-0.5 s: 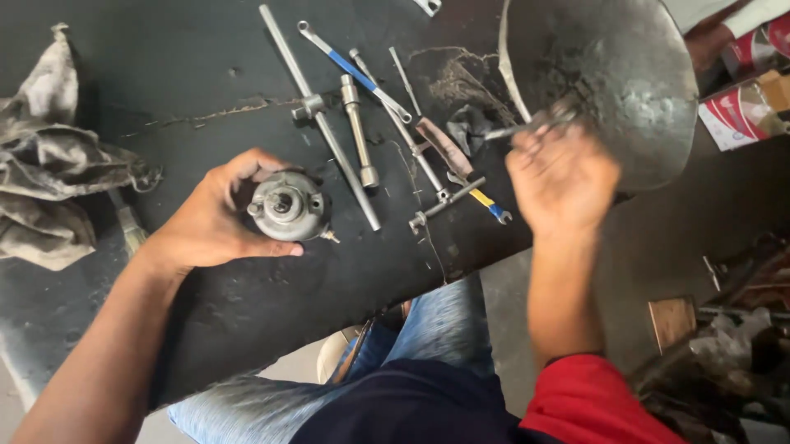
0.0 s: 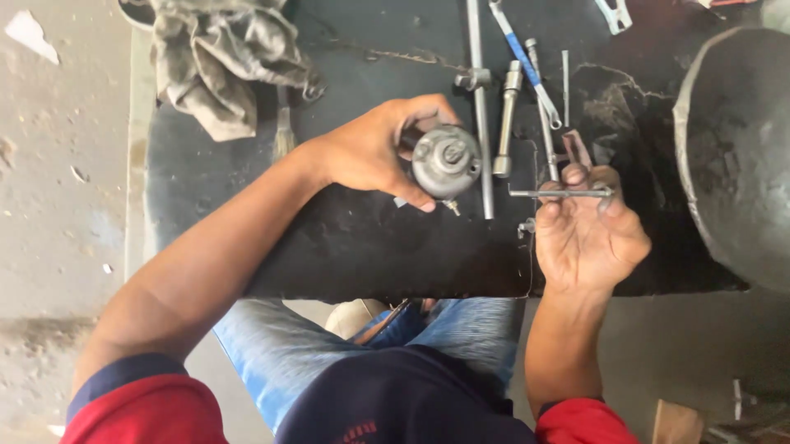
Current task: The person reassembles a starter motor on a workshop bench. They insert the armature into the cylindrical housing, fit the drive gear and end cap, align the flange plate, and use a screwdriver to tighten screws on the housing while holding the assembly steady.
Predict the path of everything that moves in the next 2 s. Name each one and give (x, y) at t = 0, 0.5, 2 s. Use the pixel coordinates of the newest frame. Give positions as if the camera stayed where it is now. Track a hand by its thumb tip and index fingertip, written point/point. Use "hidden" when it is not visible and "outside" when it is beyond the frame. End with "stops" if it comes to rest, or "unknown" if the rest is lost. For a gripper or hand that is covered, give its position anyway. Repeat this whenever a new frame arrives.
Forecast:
silver starter motor: (446, 163) (444, 142) (435, 153)
long steel bolt: (559, 194) (548, 170) (509, 116)
left hand: (427, 211)/(456, 142) (442, 186)/(450, 121) (421, 194)/(457, 126)
right hand: (611, 204)/(594, 187) (570, 145)/(567, 135) (535, 90)/(559, 76)

